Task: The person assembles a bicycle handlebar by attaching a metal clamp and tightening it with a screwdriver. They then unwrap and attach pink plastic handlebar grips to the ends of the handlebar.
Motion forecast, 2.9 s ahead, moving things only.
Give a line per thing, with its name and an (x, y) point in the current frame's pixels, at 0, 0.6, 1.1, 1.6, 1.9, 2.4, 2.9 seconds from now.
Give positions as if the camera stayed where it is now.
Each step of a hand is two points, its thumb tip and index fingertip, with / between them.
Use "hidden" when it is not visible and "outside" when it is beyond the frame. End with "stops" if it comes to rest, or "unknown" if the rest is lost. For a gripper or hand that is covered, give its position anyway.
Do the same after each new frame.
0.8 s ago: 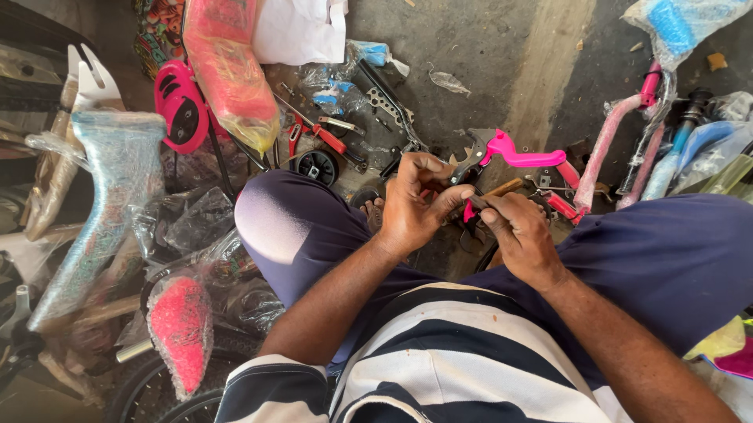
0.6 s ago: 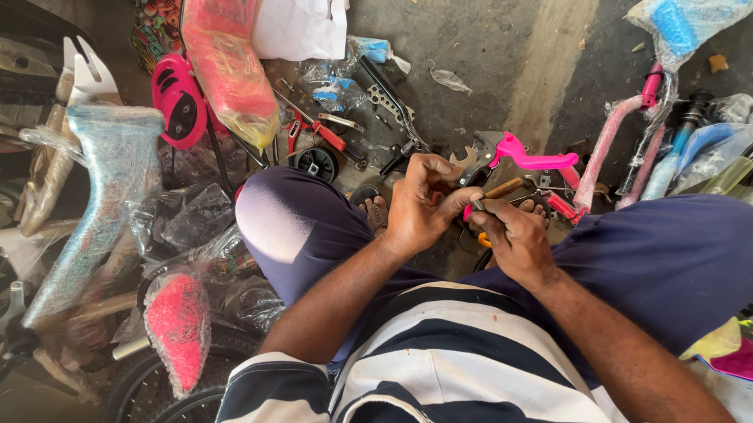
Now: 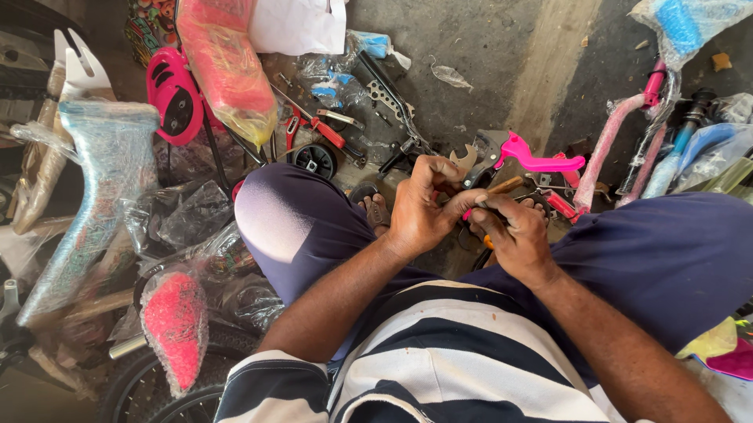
pink brake lever with black clamp: (519, 154) (517, 154) (519, 156) (519, 158) (522, 158) (504, 152) hidden
orange-handled scissors: (487, 233) hidden hidden hidden hidden (643, 212) (610, 202)
left hand: (481, 195)/(451, 170) (479, 195)/(451, 173) (482, 197)/(461, 174) (482, 199)/(462, 175) (483, 200)/(468, 183) (475, 171)/(460, 167) (435, 205)/(436, 188)
right hand: (477, 209)/(476, 199) (479, 207)/(476, 199) (478, 208)/(477, 202) (482, 210)/(475, 211) (485, 210)/(479, 203) (637, 182)/(622, 171) (594, 219)/(597, 162)

